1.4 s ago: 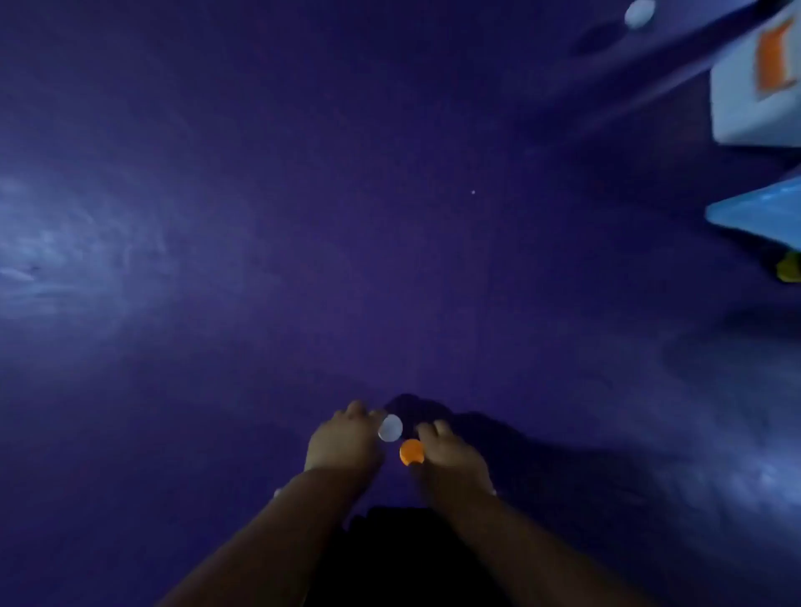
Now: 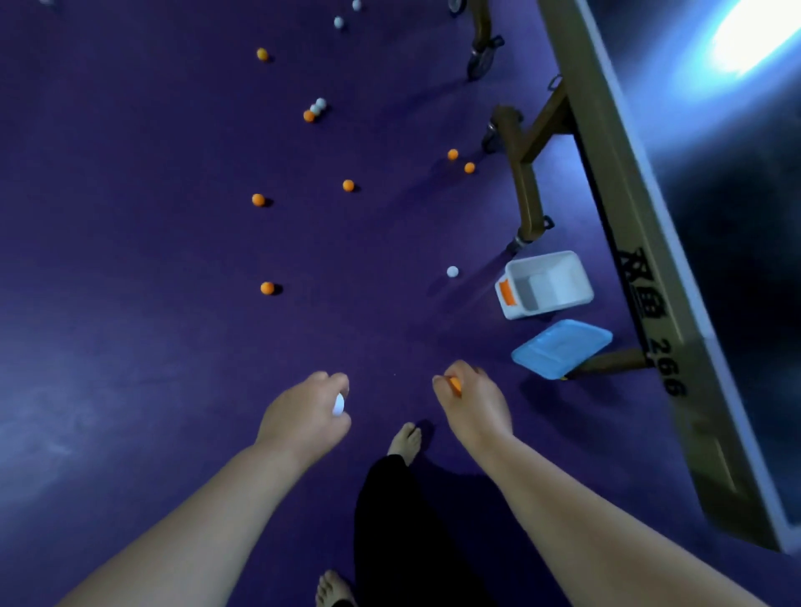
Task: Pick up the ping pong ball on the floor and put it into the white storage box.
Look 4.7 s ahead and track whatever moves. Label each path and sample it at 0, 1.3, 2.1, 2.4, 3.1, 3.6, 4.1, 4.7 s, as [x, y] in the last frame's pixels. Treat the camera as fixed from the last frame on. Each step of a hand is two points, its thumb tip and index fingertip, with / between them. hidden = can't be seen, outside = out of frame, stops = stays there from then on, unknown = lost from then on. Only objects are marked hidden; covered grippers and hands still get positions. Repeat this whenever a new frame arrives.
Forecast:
white storage box with orange latches: [544, 284] [544, 284] [544, 284] [544, 284] [541, 289] [550, 279] [503, 229] [358, 203]
orange ping pong ball: [454, 384] [498, 260] [300, 212] stops
left hand: [335, 408]/[338, 403] [459, 243]/[461, 234] [474, 262]/[480, 255] [455, 271]/[459, 272] [502, 273]/[512, 263] [504, 265]/[504, 255] [463, 226]/[456, 219] [338, 222]/[331, 224]
right hand: [438, 373]/[444, 384] [490, 260]/[495, 260] [534, 294]/[546, 289] [526, 297]/[535, 293] [530, 304]/[545, 305] [530, 299]/[540, 307] [500, 259]/[506, 257] [386, 216]/[387, 204]

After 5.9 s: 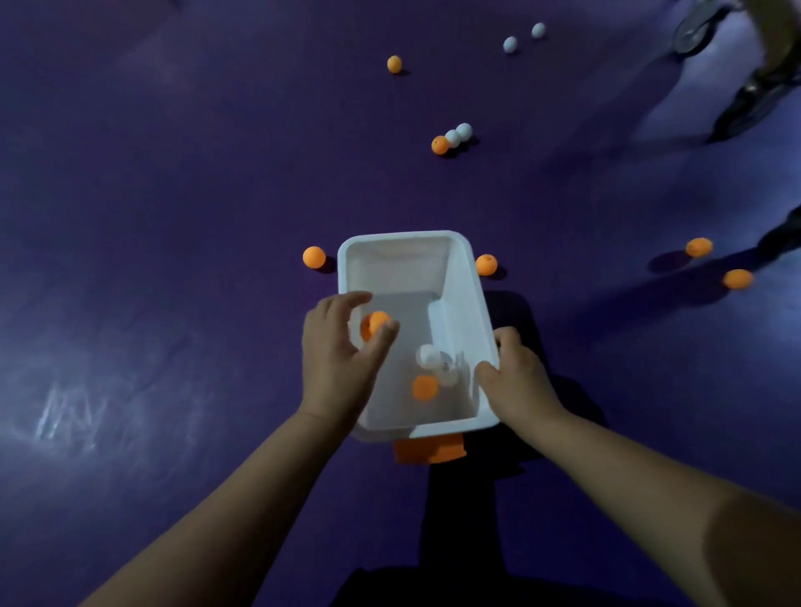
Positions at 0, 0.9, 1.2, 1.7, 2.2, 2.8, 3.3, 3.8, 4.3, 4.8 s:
white storage box with orange latches: [419, 335] [413, 349] [414, 348] [422, 349] [422, 353] [421, 348] [450, 316] outside outside outside
orange ping pong ball: [378, 325] [392, 313] [392, 313] [392, 313] [392, 313] [392, 313] hidden hidden hidden hidden
orange ping pong ball: [486, 265] [479, 274] [499, 236] [428, 370] [428, 370] [428, 370] [428, 370] [428, 370] [428, 370] hidden
orange ping pong ball: [314, 257] [314, 257] [314, 257] [314, 257] [305, 253] [385, 265] hidden hidden hidden hidden
left hand: [392, 319]/[373, 294] [365, 310]/[366, 298] [365, 307]/[366, 297] [349, 261]/[346, 262] [312, 274]/[320, 262] [384, 273]/[389, 237] [370, 284]/[374, 266] outside outside outside
right hand: [482, 360]/[486, 346] [473, 278]/[472, 274] [484, 239]/[498, 231] [455, 279]/[457, 231] [463, 273]/[459, 230] [466, 274]/[463, 230] [519, 285]/[533, 275] outside outside outside

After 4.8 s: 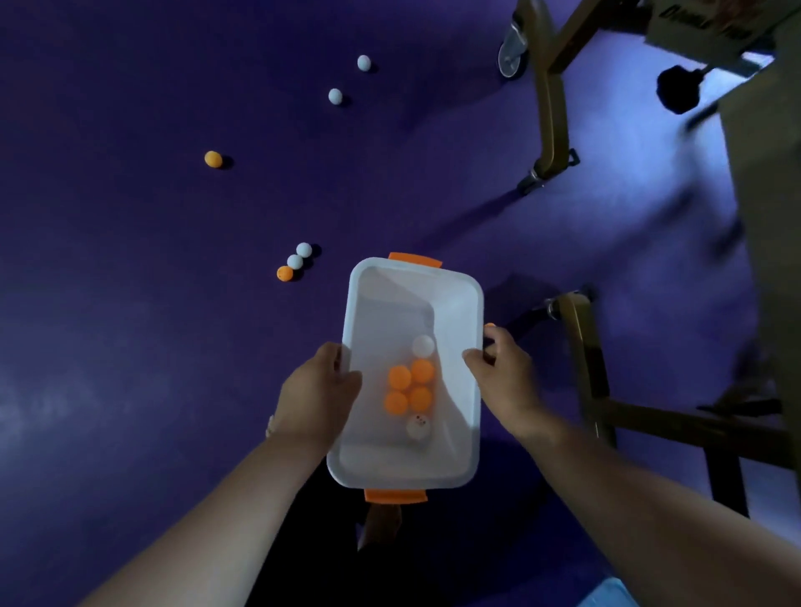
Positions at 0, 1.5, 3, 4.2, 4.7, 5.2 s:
white storage box with orange latches: [408, 373] [412, 292] [195, 277] [193, 304] stops
white ping pong ball: [294, 262] [294, 262] [294, 262] [294, 262] [272, 246] hidden
white ping pong ball: [304, 250] [304, 250] [304, 250] [310, 250] [283, 252] hidden
left hand: [352, 370]/[344, 372] [390, 296]/[386, 294] [156, 296]/[153, 307] [162, 329]/[159, 334] stops
right hand: [468, 348]/[476, 331] [493, 346]/[499, 349] [286, 232]/[288, 212] [304, 254]/[300, 245] [260, 253]/[267, 239] [247, 250]/[248, 248]

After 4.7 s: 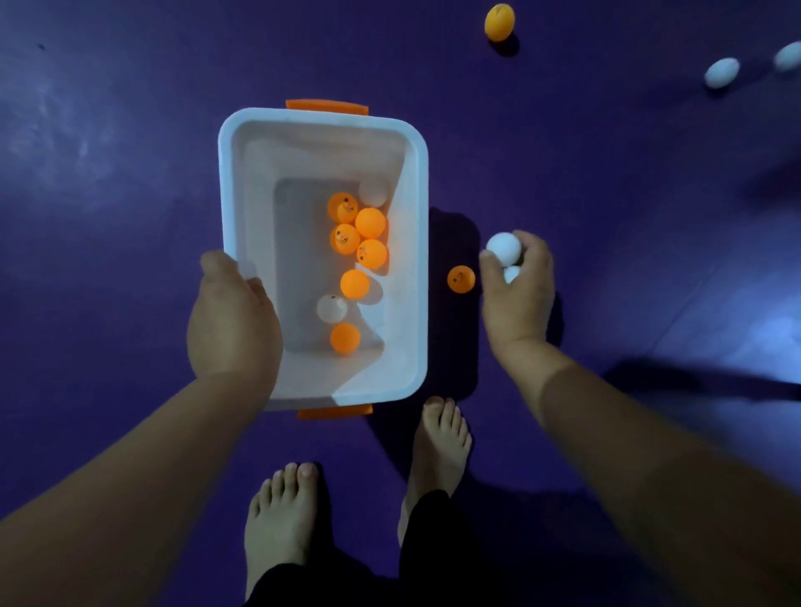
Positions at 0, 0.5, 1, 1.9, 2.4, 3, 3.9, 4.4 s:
white storage box with orange latches: [327, 259] [328, 258] [345, 259] outside outside hidden hidden hidden
orange ping pong ball: [461, 279] [461, 279] [501, 265] [186, 85] stops
yellow-orange ping pong ball: [499, 23] [499, 23] [499, 23] [499, 23] outside [291, 208] stops
left hand: [243, 272]/[232, 272] [242, 273]/[231, 273] [253, 265]/[243, 273] outside outside unknown
right hand: [488, 252]/[513, 236] [480, 238]/[476, 228] [506, 247]/[496, 235] outside outside unknown

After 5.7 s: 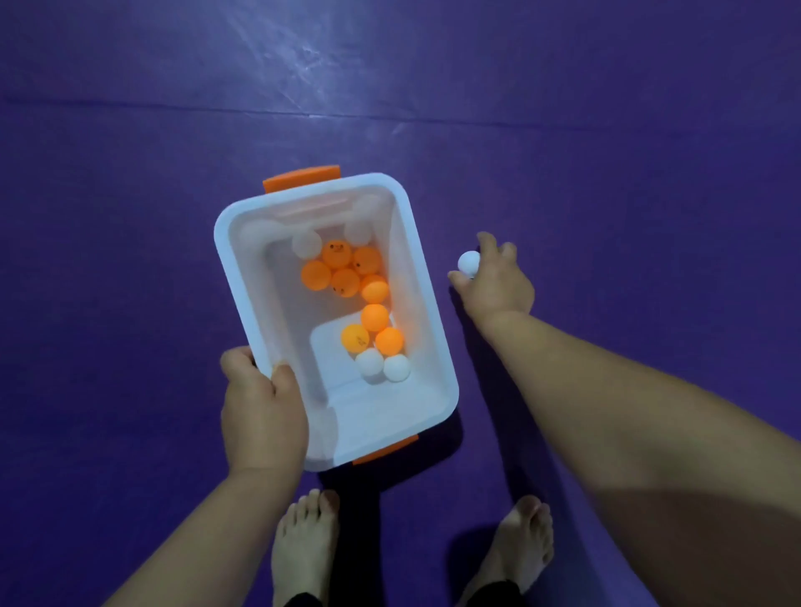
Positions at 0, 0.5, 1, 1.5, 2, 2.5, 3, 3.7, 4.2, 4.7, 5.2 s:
white storage box with orange latches: [338, 319] [445, 301] [760, 332] [763, 313] [763, 268] outside outside outside hidden hidden hidden
white ping pong ball: [469, 263] [508, 263] hidden hidden hidden hidden hidden hidden hidden hidden hidden
orange ping pong ball: [689, 474] [689, 474] [689, 474] [689, 474] [717, 448] outside outside outside hidden hidden hidden
left hand: [275, 357]/[264, 360] [385, 346]/[372, 344] [688, 356]/[669, 352] [713, 315]/[684, 308] [712, 254]/[704, 253] outside outside outside unknown
right hand: [458, 271]/[483, 242] [489, 265]/[518, 250] outside [779, 477]/[774, 472] [735, 444]/[737, 435] outside outside outside unknown

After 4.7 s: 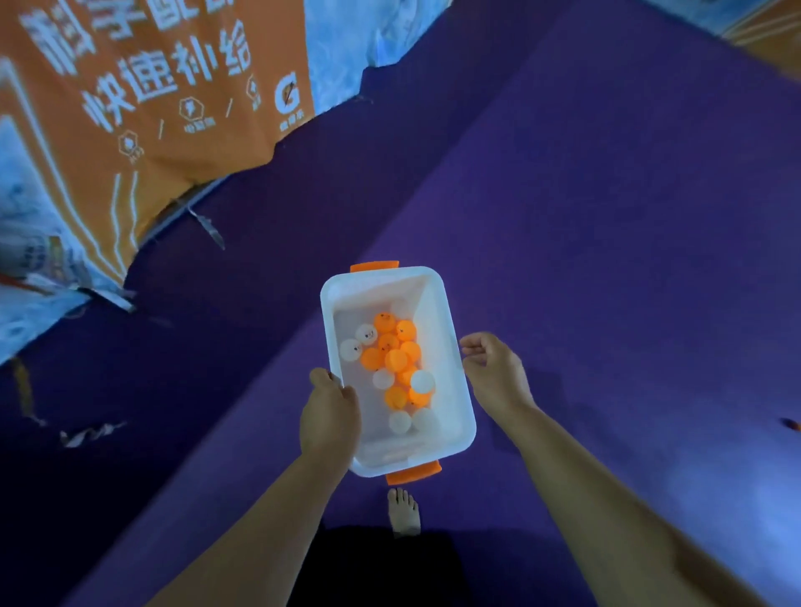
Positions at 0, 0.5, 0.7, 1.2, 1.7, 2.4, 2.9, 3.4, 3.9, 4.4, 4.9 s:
white storage box with orange latches: [398, 370] [494, 519] outside outside outside outside outside outside outside outside outside
left hand: [336, 392]/[336, 394] [421, 483]/[413, 479] [525, 571]/[513, 564] outside outside outside outside outside outside outside outside
right hand: [469, 355]/[461, 343] [572, 565]/[589, 525] outside outside outside outside outside outside outside outside outside

